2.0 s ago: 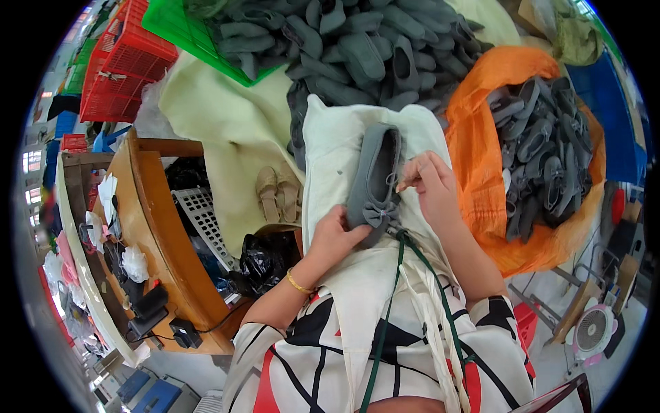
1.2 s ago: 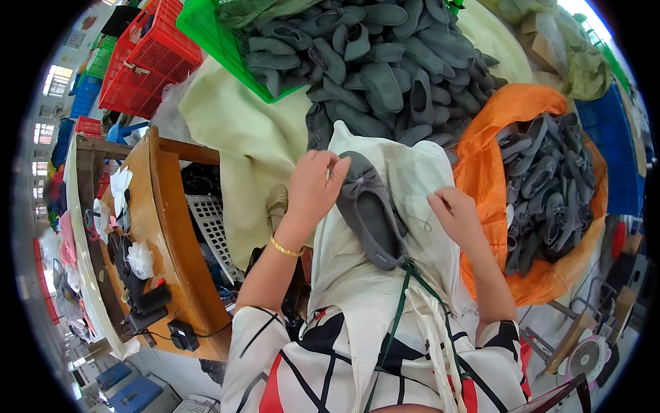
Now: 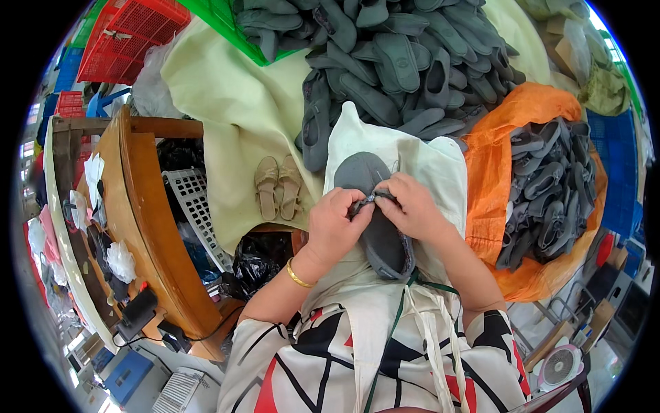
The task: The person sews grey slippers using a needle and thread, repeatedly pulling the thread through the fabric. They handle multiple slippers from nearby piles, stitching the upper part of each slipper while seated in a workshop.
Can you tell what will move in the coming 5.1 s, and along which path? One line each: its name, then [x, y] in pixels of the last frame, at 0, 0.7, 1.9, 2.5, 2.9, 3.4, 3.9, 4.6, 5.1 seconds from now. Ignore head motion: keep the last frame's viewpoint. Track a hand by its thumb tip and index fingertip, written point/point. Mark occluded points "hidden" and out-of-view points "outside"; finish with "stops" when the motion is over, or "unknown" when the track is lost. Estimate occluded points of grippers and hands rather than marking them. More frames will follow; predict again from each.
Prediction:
needle and thread: [375, 195] [424, 163] [401, 219] [405, 252] [417, 225] [438, 219] [471, 221] [370, 199] [368, 195]
left hand: [368, 207]/[361, 199] [362, 176]/[357, 184] [364, 176]/[350, 177] [382, 176]/[354, 174] [359, 182]/[353, 181] [355, 183]/[350, 183] stops
right hand: [380, 202]/[382, 192] [427, 161]/[420, 167] [428, 202]/[421, 223] [405, 265]/[404, 261] [426, 223]/[420, 219] [440, 222]/[437, 222] [472, 220]/[467, 222] [379, 206]/[375, 201] [374, 200]/[374, 196]

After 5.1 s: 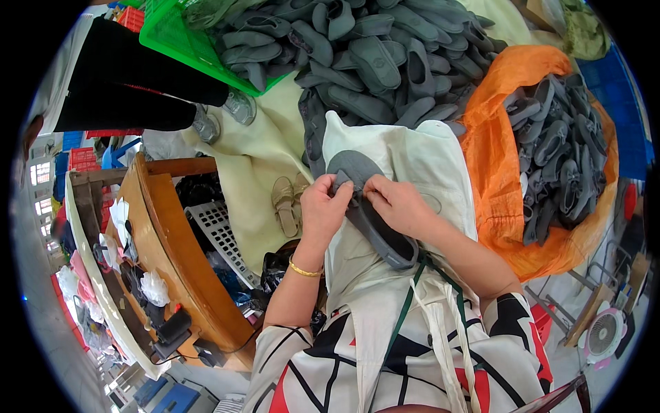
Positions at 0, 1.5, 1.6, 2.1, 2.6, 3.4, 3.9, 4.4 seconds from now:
needle and thread: [364, 191] [356, 184] [356, 184] [345, 175] [362, 159] [532, 129] [385, 169] [366, 130]
left hand: [348, 183]/[346, 186] [342, 179]/[346, 182] [342, 180]/[346, 182] [348, 178]/[349, 184] [345, 185]/[342, 200] [336, 183]/[333, 189] [368, 200]/[368, 174] [359, 193]/[346, 168]
right hand: [371, 195]/[370, 191] [366, 189]/[366, 184] [364, 187]/[364, 181] [353, 167]/[356, 168] [364, 148]/[362, 158] [533, 122]/[534, 135] [395, 177]/[385, 167] [371, 127]/[360, 148]

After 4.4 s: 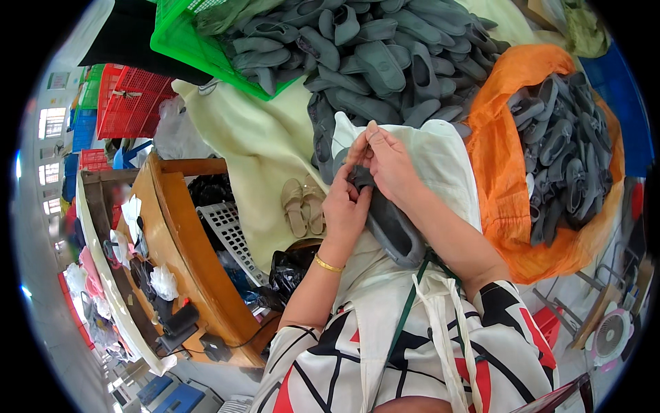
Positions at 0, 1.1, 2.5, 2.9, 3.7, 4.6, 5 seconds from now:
grey slipper with bow: [386, 214] [398, 264] [392, 256] [396, 251] [401, 249] [403, 254] [400, 256]
needle and thread: [369, 128] [443, 231] [414, 222] [441, 211] [534, 225] [501, 287] [427, 220]
left hand: [364, 191]/[352, 167] [408, 232]/[423, 220] [409, 215]/[406, 220] [408, 219]/[405, 223] [419, 223]/[415, 213] [419, 215]/[416, 222] [414, 230]/[407, 229]
right hand: [373, 125]/[363, 145] [455, 236]/[452, 237] [423, 226]/[424, 224] [457, 207]/[453, 207] [543, 223]/[540, 226] [501, 299]/[501, 301] [437, 234]/[437, 230]

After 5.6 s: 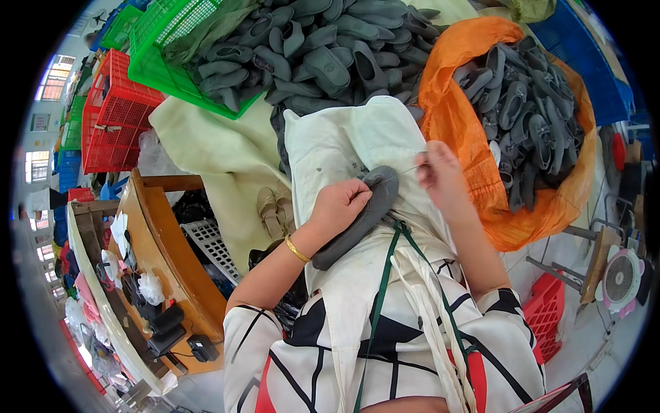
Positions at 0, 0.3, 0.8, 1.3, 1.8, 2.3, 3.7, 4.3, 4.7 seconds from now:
needle and thread: [420, 161] [486, 154] [491, 153] [560, 117] [393, 173] [411, 159] [411, 159] [404, 177] [460, 183]
small scissors: [392, 219] [392, 219] [392, 219] [392, 219] [392, 219] [395, 219] [378, 189] [382, 223] [382, 223]
left hand: [368, 196]/[365, 194] [366, 194]/[365, 190] [369, 188]/[365, 189] [373, 185]/[370, 184] [368, 181]/[365, 181] [368, 178]/[370, 181] [365, 181]/[368, 183] [372, 193]/[373, 196] [368, 209]/[362, 211]
right hand: [431, 147]/[426, 151] [490, 151]/[488, 154] [497, 150]/[494, 153] [570, 119]/[565, 115] [396, 188]/[399, 183] [397, 228]/[405, 217] [381, 195]/[391, 190] [408, 194]/[410, 191] [461, 182]/[460, 181]

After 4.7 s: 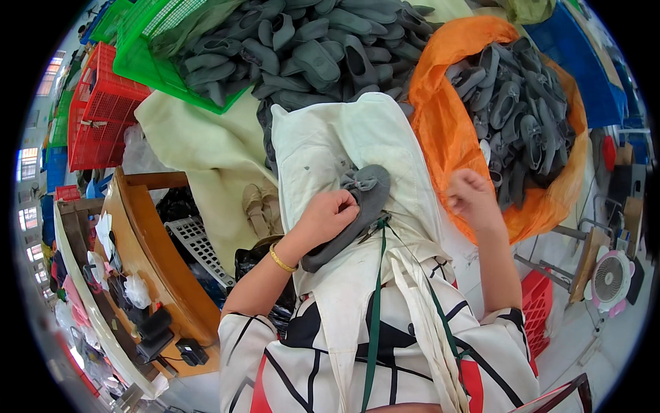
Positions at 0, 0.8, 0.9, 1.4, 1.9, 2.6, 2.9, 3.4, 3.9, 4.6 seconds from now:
grey slipper with bow: [349, 220] [336, 195] [329, 197] [319, 200] [316, 192] hidden hidden hidden hidden hidden
grey fabric bow: hidden hidden hidden hidden hidden [357, 181] [360, 178] [349, 207] [350, 207] [353, 219]
needle and thread: [452, 183] [382, 167] [372, 168] hidden hidden [418, 152] [382, 186] [353, 200] [361, 199] [358, 215]
left hand: [357, 209]/[350, 212] [343, 221]/[343, 215] [340, 223]/[343, 214] [342, 215]/[349, 199] [346, 201]/[344, 205] [350, 182]/[355, 175] [350, 181]/[350, 174] [350, 215]/[351, 212] [347, 213]/[346, 204] [342, 224]/[345, 209]
right hand: [453, 182]/[452, 181] [384, 172]/[379, 177] [369, 174]/[368, 178] [355, 177]/[356, 171] [355, 191]/[361, 187] [424, 151]/[418, 153] [386, 181]/[382, 192] [361, 204]/[361, 191] [364, 203]/[362, 197] [371, 220]/[360, 214]

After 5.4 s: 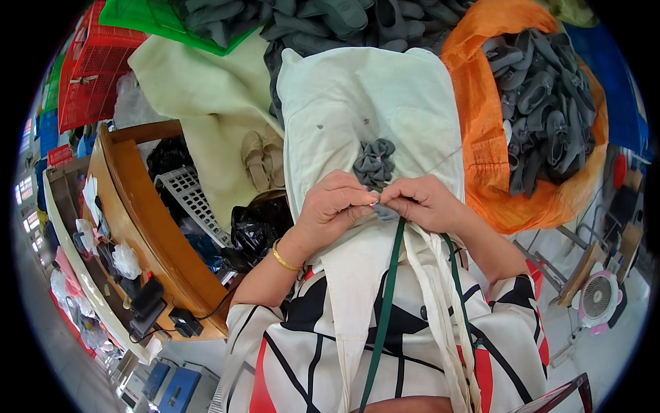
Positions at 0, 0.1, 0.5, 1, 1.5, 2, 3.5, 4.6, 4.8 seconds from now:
grey slipper: [273, 78] [273, 78] [273, 78] [273, 78] [273, 78] [273, 78] [261, 76] [329, 162] [327, 166]
grey fabric bow: [379, 208] [380, 209] [382, 207] [372, 189] [364, 163] [376, 149] [359, 124] [332, 170] [333, 173]
needle and thread: [379, 198] [380, 200] [382, 195] [376, 183] [488, 144] [408, 138] [373, 125] [380, 160] [472, 152]
left hand: [371, 214]/[375, 200] [372, 215]/[376, 202] [374, 214]/[378, 202] [374, 197]/[375, 187] [355, 168]/[355, 157] [376, 154]/[373, 147] [274, 67]/[264, 75] [334, 148]/[337, 141] [333, 149]/[334, 140]
right hand: [389, 206]/[385, 205] [389, 208]/[387, 206] [387, 203]/[378, 181] [383, 192]/[384, 187] [507, 127]/[503, 136] [414, 147]/[411, 136] [376, 130]/[373, 125] [383, 168]/[383, 160] [486, 144]/[480, 148]

